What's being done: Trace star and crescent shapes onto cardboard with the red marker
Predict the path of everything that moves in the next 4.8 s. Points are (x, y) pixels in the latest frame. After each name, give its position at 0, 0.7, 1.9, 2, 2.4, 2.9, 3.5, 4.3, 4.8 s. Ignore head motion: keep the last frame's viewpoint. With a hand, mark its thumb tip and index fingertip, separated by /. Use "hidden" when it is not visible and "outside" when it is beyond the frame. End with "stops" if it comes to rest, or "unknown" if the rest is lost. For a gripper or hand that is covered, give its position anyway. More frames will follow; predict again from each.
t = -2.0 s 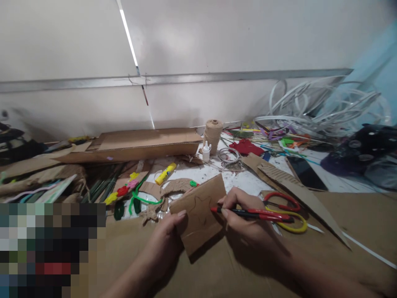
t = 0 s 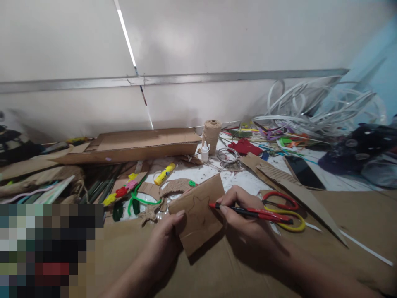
red marker: (250, 213) (250, 214) (250, 215) (249, 215) (249, 216) (248, 217) (246, 219) (246, 221) (245, 225)
right hand: (222, 207)/(226, 214) (224, 210)/(229, 219) (225, 213)/(230, 219) (224, 214)/(230, 220) (224, 216)/(228, 220) unknown

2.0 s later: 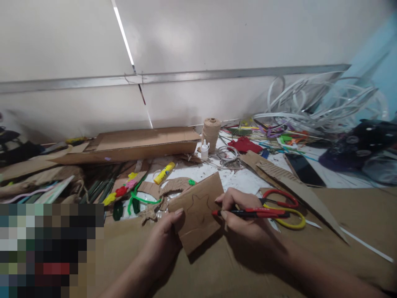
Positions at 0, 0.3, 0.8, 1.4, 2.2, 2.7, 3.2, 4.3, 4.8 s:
red marker: (249, 214) (248, 214) (247, 216) (246, 217) (245, 219) (245, 223) (244, 225) (242, 225) (241, 223)

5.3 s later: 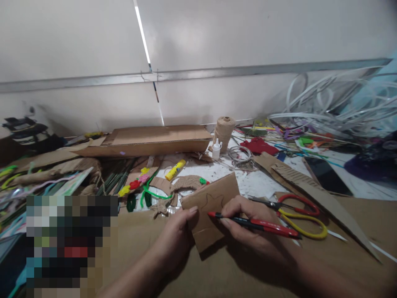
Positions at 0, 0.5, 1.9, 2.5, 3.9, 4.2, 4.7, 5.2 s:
right hand: (223, 219)/(227, 228) (220, 220)/(224, 227) (218, 220)/(218, 224) (219, 215)/(217, 220) (218, 217)/(219, 223) (217, 219)/(218, 225) (217, 220)/(219, 227) (218, 219)/(222, 228)

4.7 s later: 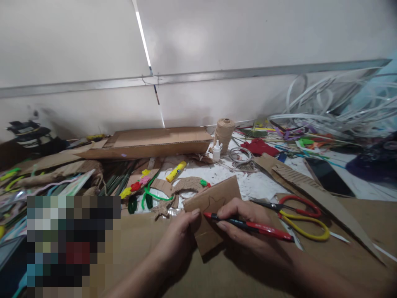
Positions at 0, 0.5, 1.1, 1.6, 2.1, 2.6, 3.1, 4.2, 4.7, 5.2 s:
red marker: (248, 226) (250, 225) (253, 224) (249, 222) (250, 223) (251, 223) (256, 222) (258, 224) (259, 225) (263, 222)
right hand: (218, 222)/(221, 229) (219, 220)/(223, 230) (221, 219)/(227, 228) (219, 220)/(224, 227) (220, 219)/(225, 228) (220, 219)/(227, 229) (223, 217)/(231, 227) (228, 222)/(235, 232) (231, 223)/(237, 231) (231, 218)/(239, 227)

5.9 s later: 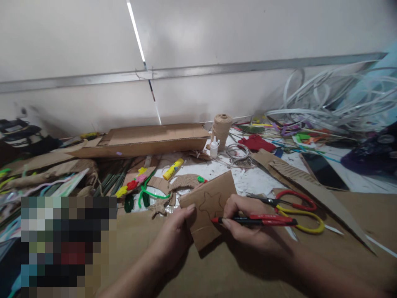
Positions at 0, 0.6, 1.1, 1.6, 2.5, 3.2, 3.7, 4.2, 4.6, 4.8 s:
small cardboard piece with star outline: (209, 209) (209, 210) (209, 209) (213, 219) (217, 197) (217, 196) (220, 210) (231, 227) (233, 235) (233, 235)
red marker: (254, 221) (252, 220) (264, 213) (263, 192) (274, 186) (291, 174) (256, 188) (253, 197) (260, 209) (263, 211)
left hand: (199, 207)/(211, 204) (200, 207)/(212, 202) (199, 206)/(211, 199) (196, 213)/(205, 196) (210, 218)/(207, 199) (205, 214)/(206, 194) (201, 228)/(209, 192) (210, 227)/(213, 196) (214, 231)/(217, 203) (213, 231)/(217, 200)
right hand: (225, 219)/(233, 227) (223, 219)/(230, 227) (230, 209)/(237, 215) (232, 186)/(233, 177) (241, 172)/(243, 167) (264, 162)/(251, 157) (231, 184)/(229, 180) (231, 199)/(235, 206) (234, 214)/(238, 214) (236, 214)/(243, 217)

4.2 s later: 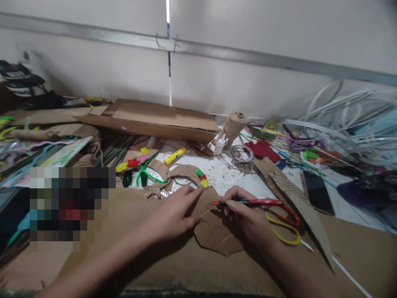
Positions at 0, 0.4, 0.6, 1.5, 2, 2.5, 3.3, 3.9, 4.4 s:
red marker: (247, 203) (249, 214) (250, 216) (250, 218) (248, 218) stops
right hand: (225, 200)/(226, 206) (224, 212)/(227, 213) (226, 212)/(231, 216) (224, 213)/(231, 219) (224, 213)/(230, 219) (223, 212)/(228, 217) (222, 212)/(228, 218) stops

